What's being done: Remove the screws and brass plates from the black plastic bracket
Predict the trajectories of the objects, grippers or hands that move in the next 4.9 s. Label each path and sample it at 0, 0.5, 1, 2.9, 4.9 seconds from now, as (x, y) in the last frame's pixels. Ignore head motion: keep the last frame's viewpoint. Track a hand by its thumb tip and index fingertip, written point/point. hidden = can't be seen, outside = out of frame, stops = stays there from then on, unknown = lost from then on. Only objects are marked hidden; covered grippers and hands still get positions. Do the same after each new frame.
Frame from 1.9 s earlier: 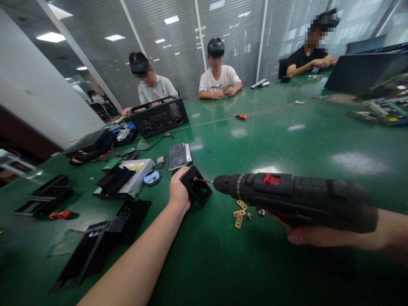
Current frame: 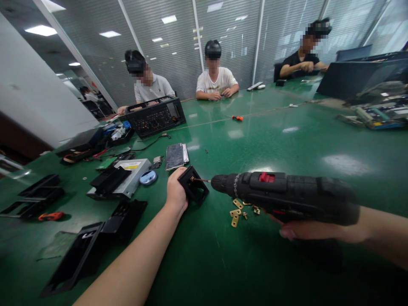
right hand: (284, 233)/(264, 209) (286, 233)/(262, 195) unknown

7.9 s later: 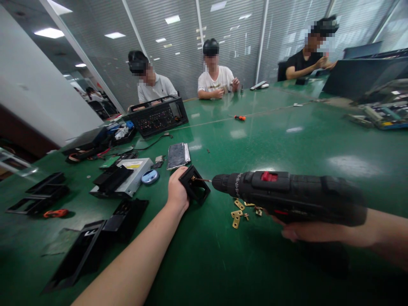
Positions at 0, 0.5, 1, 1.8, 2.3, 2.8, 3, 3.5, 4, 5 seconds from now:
black cordless drill: (293, 198) (292, 201) (292, 201) (291, 200) (288, 201) (289, 200) (290, 200) (287, 199) (282, 199) (275, 191)
right hand: (289, 234)/(272, 213) (288, 247)/(256, 217) (292, 258)/(272, 231) (290, 250)/(267, 228) (292, 248)/(264, 227) (290, 248)/(264, 224) (292, 249)/(267, 226) (290, 247)/(264, 220) (282, 246)/(263, 217) (280, 240)/(263, 214)

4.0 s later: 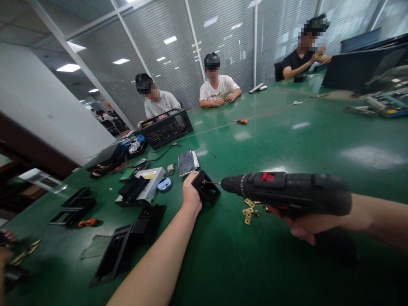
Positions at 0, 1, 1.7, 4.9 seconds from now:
black cordless drill: (289, 194) (281, 187) (285, 189) (313, 201)
right hand: (293, 236)/(273, 212) (290, 231)/(273, 209) (294, 237)/(275, 211) (315, 247)/(285, 219)

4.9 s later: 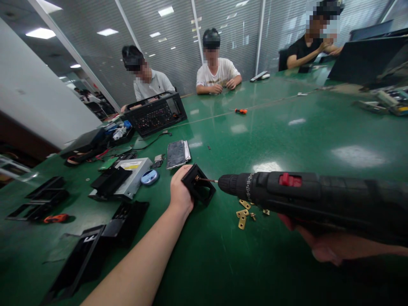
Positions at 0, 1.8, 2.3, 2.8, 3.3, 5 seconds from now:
black cordless drill: (320, 206) (313, 199) (316, 199) (314, 199) (311, 197) (304, 191)
right hand: (317, 258)/(285, 223) (319, 262)/(283, 227) (326, 269)/(289, 231) (317, 256)/(285, 225) (313, 253)/(272, 215) (302, 234)/(269, 217)

